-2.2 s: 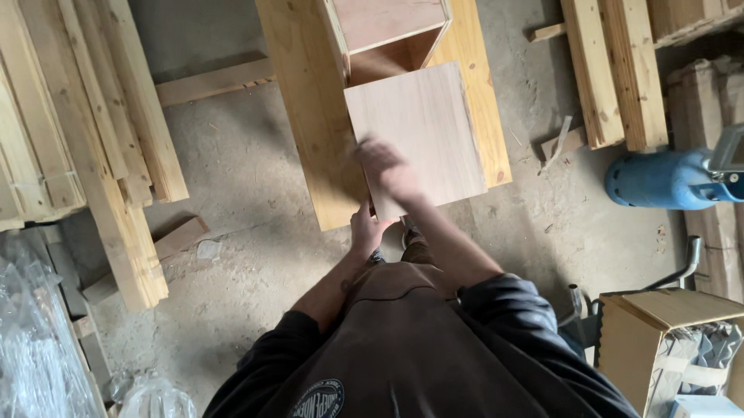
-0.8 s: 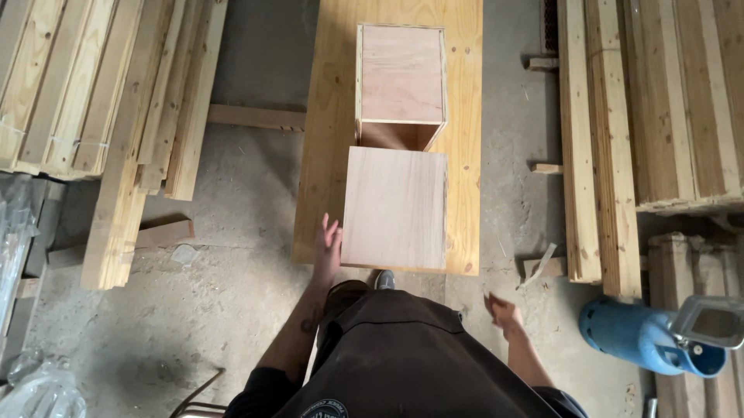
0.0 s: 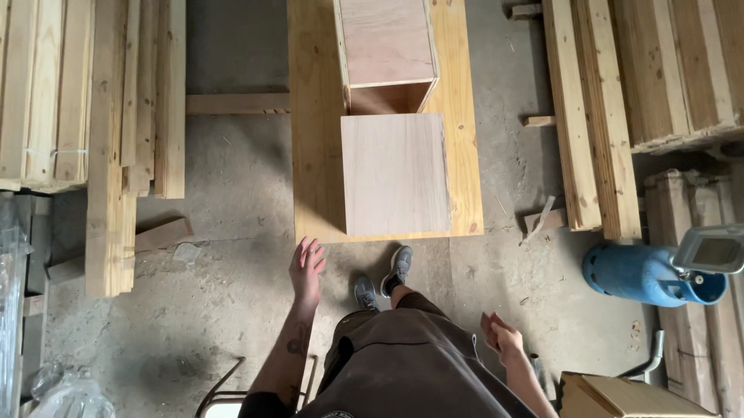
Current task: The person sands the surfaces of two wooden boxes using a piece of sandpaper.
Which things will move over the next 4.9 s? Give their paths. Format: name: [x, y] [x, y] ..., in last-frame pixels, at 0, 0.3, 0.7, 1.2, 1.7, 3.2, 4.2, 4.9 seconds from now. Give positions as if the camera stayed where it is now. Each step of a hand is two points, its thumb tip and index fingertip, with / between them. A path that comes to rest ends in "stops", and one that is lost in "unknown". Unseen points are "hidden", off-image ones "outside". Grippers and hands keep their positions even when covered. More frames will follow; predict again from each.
reddish-brown sandpaper: [489, 329] [464, 221] [416, 203] [411, 116] [353, 131] [417, 178] [485, 201] [488, 288]
left hand: [310, 247]/[304, 237] [341, 210]/[324, 195] [359, 196]/[345, 193] [353, 178]/[339, 176] [352, 190]/[344, 188] [315, 183]/[349, 191] [341, 172]/[348, 185] [346, 112]/[345, 142]
right hand: [491, 323]/[491, 320] [465, 238]/[461, 216] [426, 217]/[411, 203] [403, 132]/[400, 111] [361, 144]/[345, 130] [411, 198]/[411, 171] [481, 190]/[476, 203] [499, 285]/[495, 283]

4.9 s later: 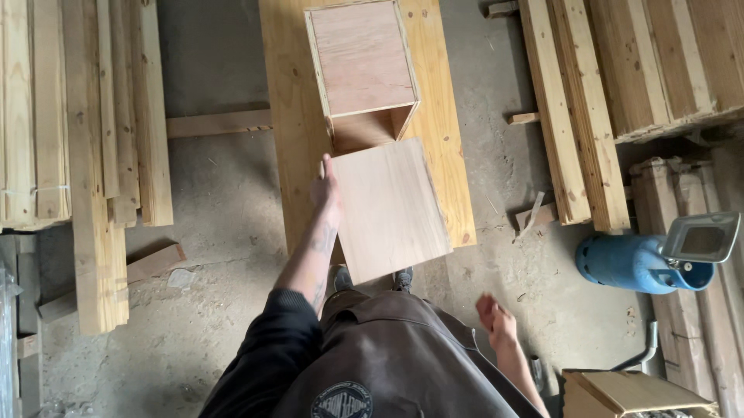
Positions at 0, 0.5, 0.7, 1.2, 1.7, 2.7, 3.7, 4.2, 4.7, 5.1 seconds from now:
plywood box: [389, 209] [403, 224] [404, 194] [390, 197] [387, 213] [385, 213] [399, 209] [400, 204] stops
reddish-brown sandpaper: [485, 308] [479, 204] [481, 204] [458, 227] [453, 229] [368, 228] [394, 216] [412, 225] [439, 221] [415, 237]
left hand: [330, 150]/[331, 175] [367, 211]/[366, 234] [373, 221]/[368, 228] [339, 242]/[335, 232] [335, 243]/[331, 238] [324, 233]/[323, 228] [391, 270]/[385, 271] [396, 272]/[388, 260] stops
right hand: [495, 305]/[491, 302] [474, 191]/[469, 188] [476, 189]/[470, 185] [460, 222]/[454, 210] [460, 229]/[453, 217] [370, 247]/[357, 232] [400, 237]/[386, 219] [430, 246]/[418, 236] [447, 240]/[437, 221] [422, 252]/[414, 236]

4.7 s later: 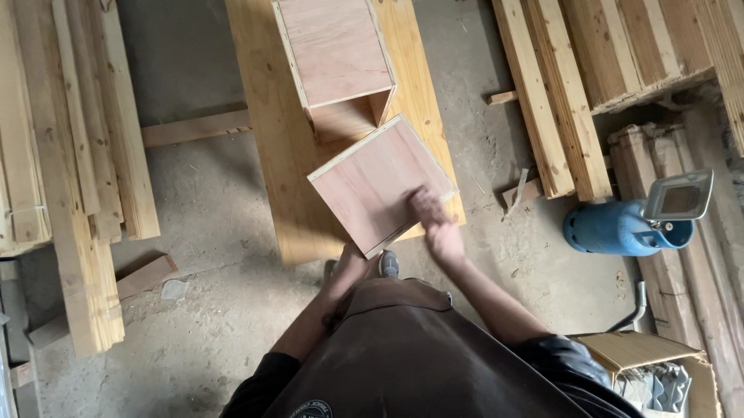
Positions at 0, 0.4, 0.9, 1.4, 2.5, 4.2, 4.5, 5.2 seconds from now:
reddish-brown sandpaper: [420, 199] [397, 216] [443, 181] [380, 210] [400, 186] [358, 155] [391, 130] [384, 134]
right hand: [429, 216]/[417, 199] [405, 230]/[396, 216] [447, 202]/[444, 186] [391, 224]/[379, 209] [409, 199]/[397, 184] [384, 147]/[375, 134] [396, 147]/[389, 143] [399, 141]/[385, 131]

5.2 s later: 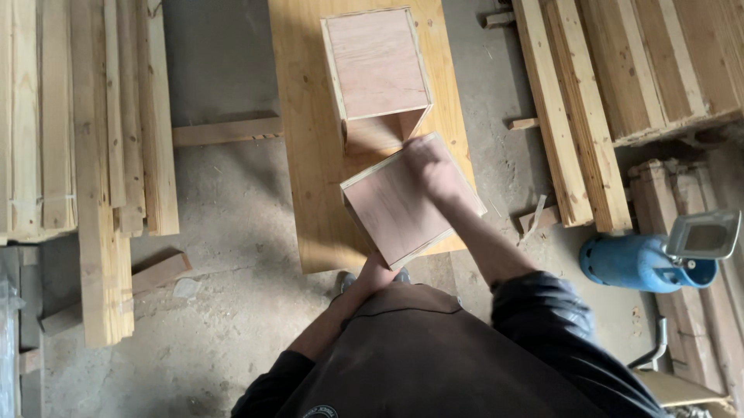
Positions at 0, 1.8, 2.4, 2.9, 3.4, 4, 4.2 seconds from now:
reddish-brown sandpaper: [417, 150] [428, 160] [361, 194] [389, 203] [554, 205] [570, 187] [560, 182]
left hand: [409, 264]/[397, 254] [408, 260]/[400, 257] [411, 260]/[405, 257] [395, 262]/[394, 256] [396, 261]/[395, 247] [399, 260]/[386, 242] [403, 262]/[392, 252]
right hand: [431, 158]/[419, 148] [358, 222]/[343, 215] [374, 203]/[364, 191] [395, 218]/[377, 210] [550, 209]/[566, 193] [581, 188]/[585, 175] [576, 181]/[575, 169]

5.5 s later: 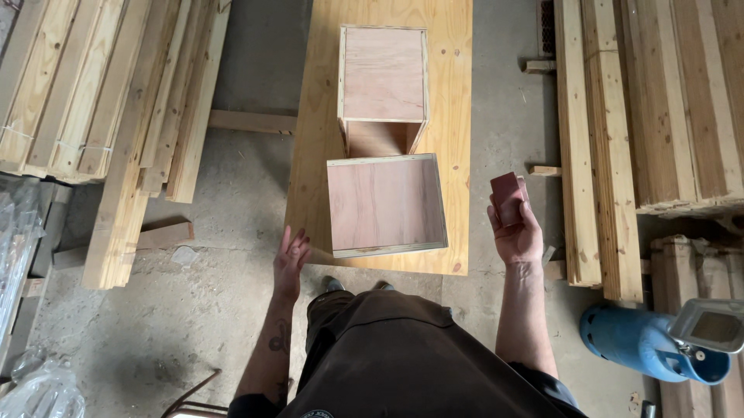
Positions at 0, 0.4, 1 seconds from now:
reddish-brown sandpaper: [508, 197] [501, 199] [436, 250]
left hand: [297, 245]/[286, 224] [295, 240]/[289, 221] [329, 177]/[328, 156]
right hand: [524, 199]/[518, 190] [519, 200]/[510, 199] [443, 241]/[435, 231]

